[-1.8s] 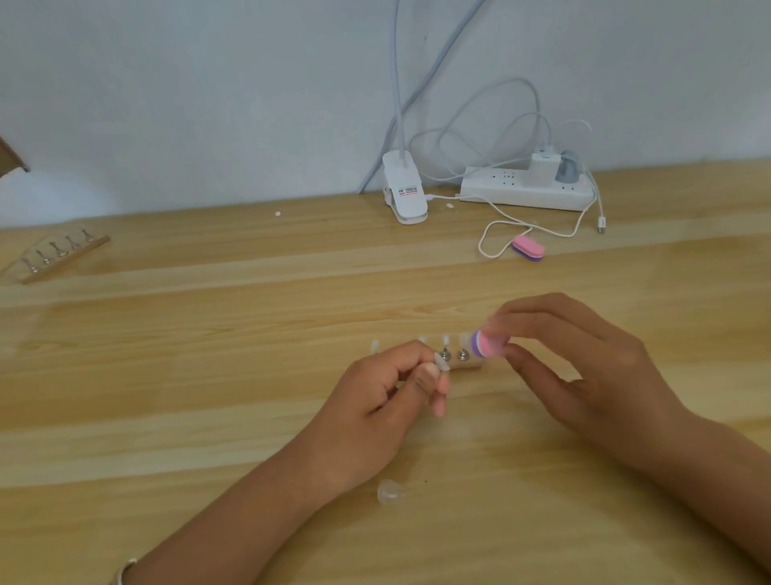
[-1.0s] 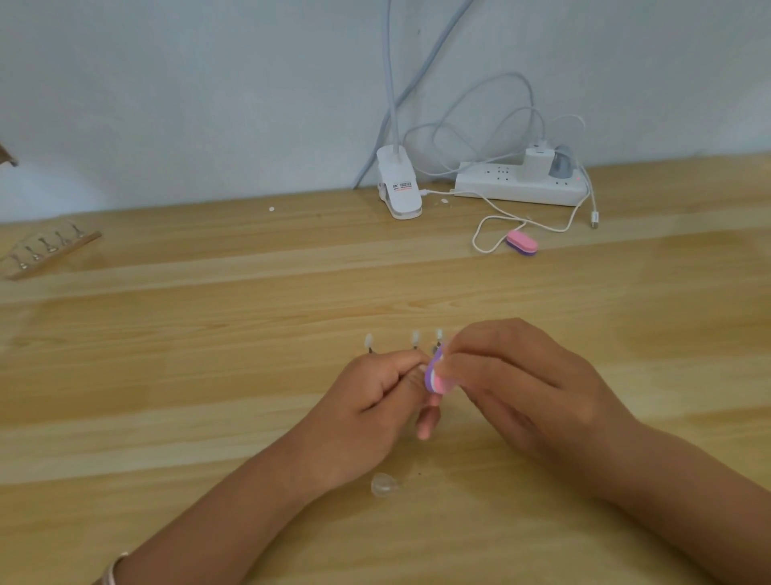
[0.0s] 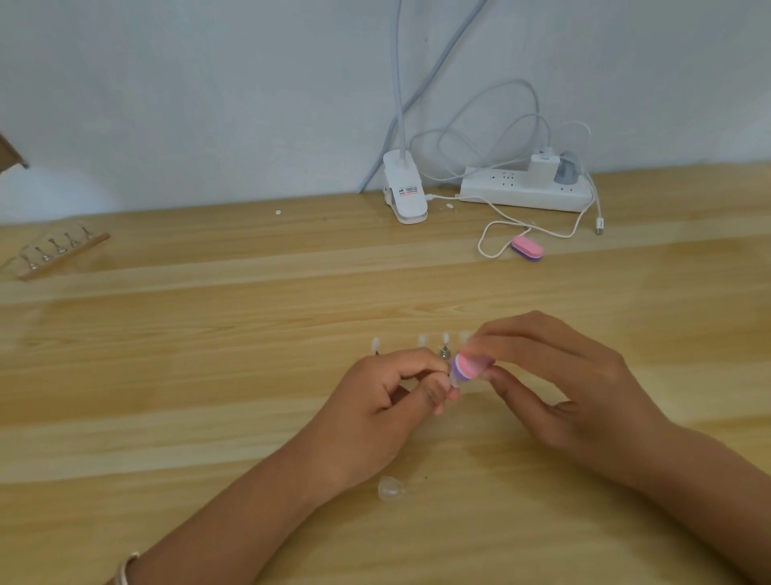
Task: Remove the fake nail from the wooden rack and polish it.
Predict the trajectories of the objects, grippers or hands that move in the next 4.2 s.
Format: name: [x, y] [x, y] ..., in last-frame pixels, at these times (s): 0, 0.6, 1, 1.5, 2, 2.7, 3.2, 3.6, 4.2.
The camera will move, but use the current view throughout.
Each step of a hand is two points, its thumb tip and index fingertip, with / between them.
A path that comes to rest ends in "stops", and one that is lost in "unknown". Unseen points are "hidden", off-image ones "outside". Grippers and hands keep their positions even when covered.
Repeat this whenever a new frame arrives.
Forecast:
pink and purple nail buffer: [470, 364] [462, 378] [450, 392] [457, 381] [455, 388] [463, 374] [452, 394] [466, 373] [483, 347]
right hand: [486, 360]/[467, 347] [485, 370]/[459, 359] [471, 384]/[445, 379] [480, 375]/[453, 367] [482, 380]/[450, 376] [493, 370]/[459, 362] [481, 378]/[449, 384] [496, 368]/[464, 362] [509, 339]/[484, 337]

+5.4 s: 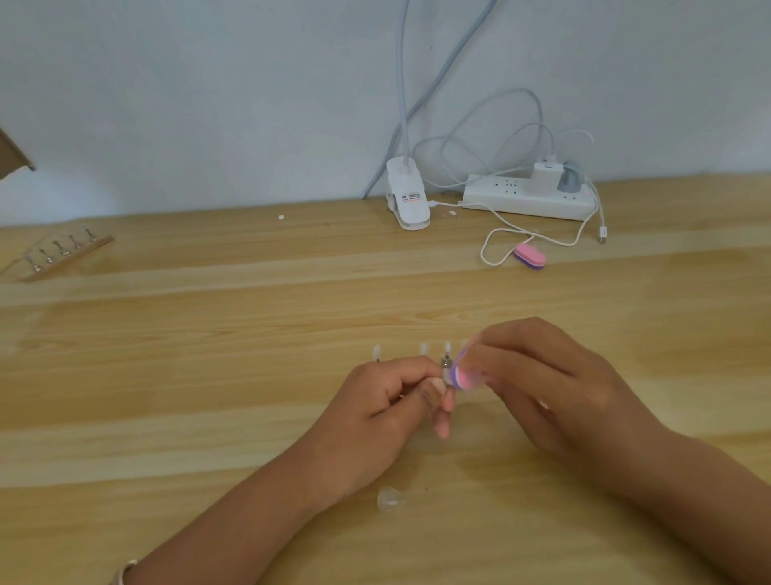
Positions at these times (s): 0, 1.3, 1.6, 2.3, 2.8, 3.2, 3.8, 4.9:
pink and purple nail buffer: [467, 368] [447, 409] [446, 408] [453, 391] [447, 399] [498, 338] [475, 358] [474, 362]
fake nail on metal holder: [447, 376] hidden hidden hidden hidden [373, 307] [415, 353] [407, 354]
left hand: [441, 376]/[452, 413] [452, 398]/[476, 411] [452, 398]/[476, 416] [451, 395]/[456, 418] [448, 390]/[469, 404] [378, 313]/[388, 321] [417, 361]/[416, 356] [405, 363]/[407, 359]
right hand: [499, 364]/[467, 363] [480, 393]/[439, 395] [481, 397]/[438, 393] [485, 377]/[449, 378] [480, 385]/[446, 388] [527, 336]/[500, 322] [505, 358]/[475, 350] [503, 358]/[475, 356]

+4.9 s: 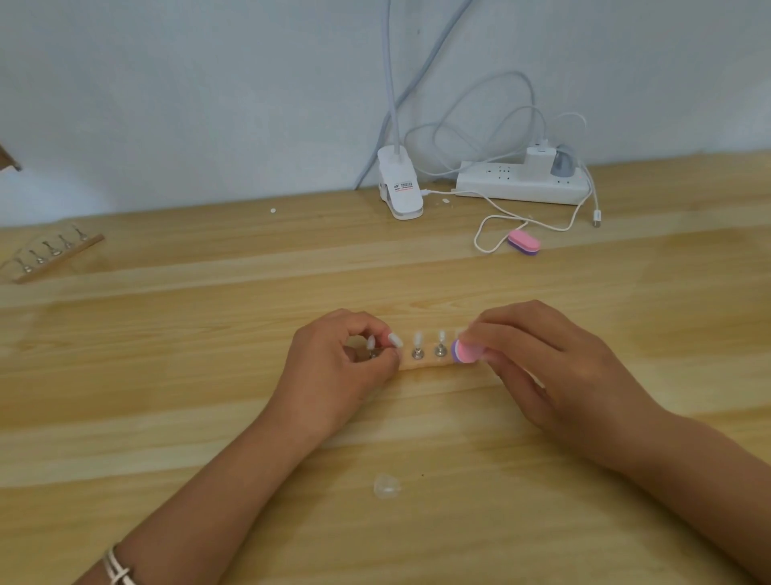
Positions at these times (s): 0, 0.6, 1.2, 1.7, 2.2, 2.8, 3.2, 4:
pink and purple nail buffer: [467, 349] [477, 337] [475, 338] [476, 338] [483, 333] [466, 359] [434, 396] [439, 394]
fake nail on metal holder: [418, 341] [418, 341] [420, 346] [414, 350] [429, 370] [437, 375] hidden hidden
left hand: [399, 352]/[401, 348] [400, 354]/[399, 349] [432, 351]/[431, 349] [425, 353]/[422, 347] [455, 390]/[447, 376] [442, 384]/[459, 380] [445, 385]/[438, 410] [444, 388]/[435, 410]
right hand: [497, 345]/[468, 343] [497, 347]/[474, 338] [491, 346]/[473, 340] [494, 346]/[479, 345] [503, 337]/[484, 332] [486, 359]/[464, 342] [468, 380]/[434, 382] [479, 374]/[440, 379]

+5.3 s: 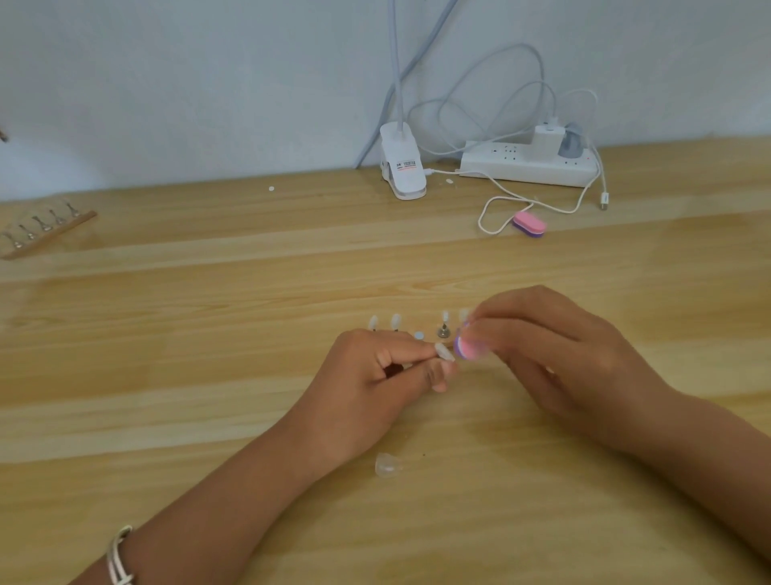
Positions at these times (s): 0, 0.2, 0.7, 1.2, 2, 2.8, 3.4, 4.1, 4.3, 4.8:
pink and purple nail buffer: [471, 343] [469, 338] [466, 339] [452, 356] [447, 358] [446, 356] [464, 333] [455, 346] [473, 320] [454, 352]
left hand: [450, 360]/[451, 380] [449, 360]/[452, 383] [437, 348]/[455, 373] [438, 347]/[454, 375] [447, 343]/[457, 374] [438, 345]/[455, 378] [435, 347]/[451, 386] [438, 347]/[438, 390] [446, 350]/[456, 378] [446, 363]/[456, 378]
right hand: [502, 328]/[469, 331] [491, 330]/[470, 323] [491, 331]/[470, 325] [478, 344]/[457, 341] [473, 346]/[452, 345] [474, 345]/[454, 347] [483, 329]/[468, 327] [483, 333]/[457, 333] [492, 323]/[474, 307] [486, 346]/[454, 340]

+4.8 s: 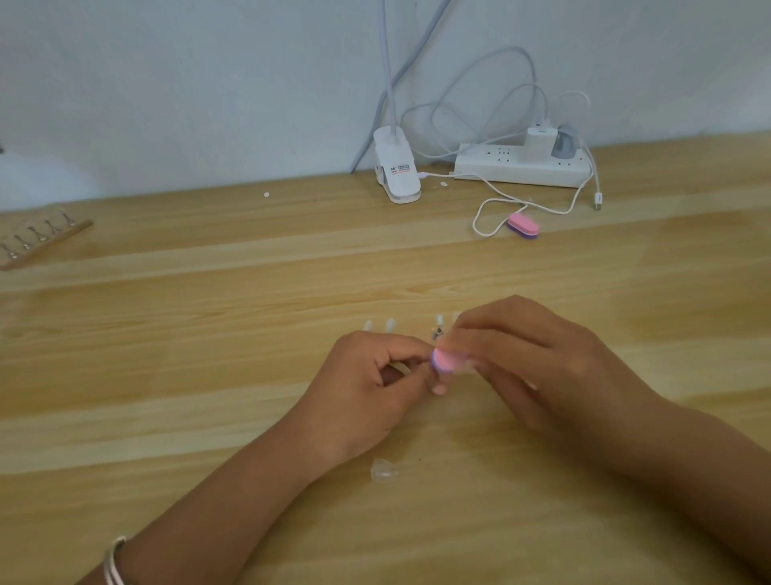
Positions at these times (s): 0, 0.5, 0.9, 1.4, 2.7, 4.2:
pink and purple nail buffer: [448, 356] [440, 377] [445, 371] [459, 350] [435, 369] [448, 337]
left hand: [441, 367]/[451, 382] [447, 376]/[458, 381] [449, 377]/[463, 375] [447, 368]/[461, 372] [430, 343]/[447, 365] [429, 342]/[442, 377]
right hand: [481, 349]/[448, 344] [471, 361]/[440, 366] [479, 358]/[444, 364] [488, 338]/[459, 337] [466, 363]/[441, 360] [467, 330]/[448, 323]

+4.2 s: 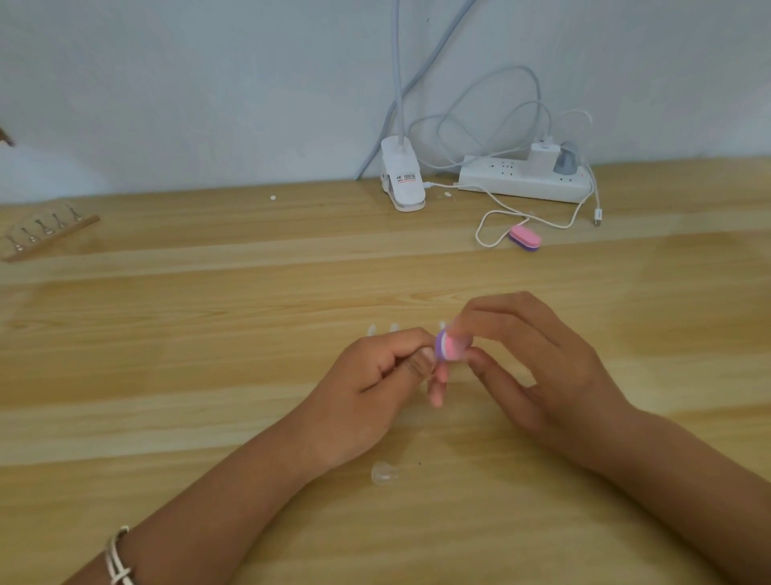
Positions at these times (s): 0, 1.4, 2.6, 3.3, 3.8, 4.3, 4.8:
pink and purple nail buffer: [452, 344] [456, 356] [460, 359] [453, 367] [464, 359] [449, 375] [473, 338]
left hand: [432, 348]/[444, 383] [442, 367]/[460, 376] [441, 365]/[458, 376] [442, 361]/[454, 377] [435, 353]/[450, 377] stops
right hand: [470, 337]/[452, 330] [486, 347]/[453, 339] [489, 345]/[455, 344] [480, 354]/[449, 350] [493, 345]/[462, 344] [479, 356]/[450, 365] [494, 335]/[474, 326]

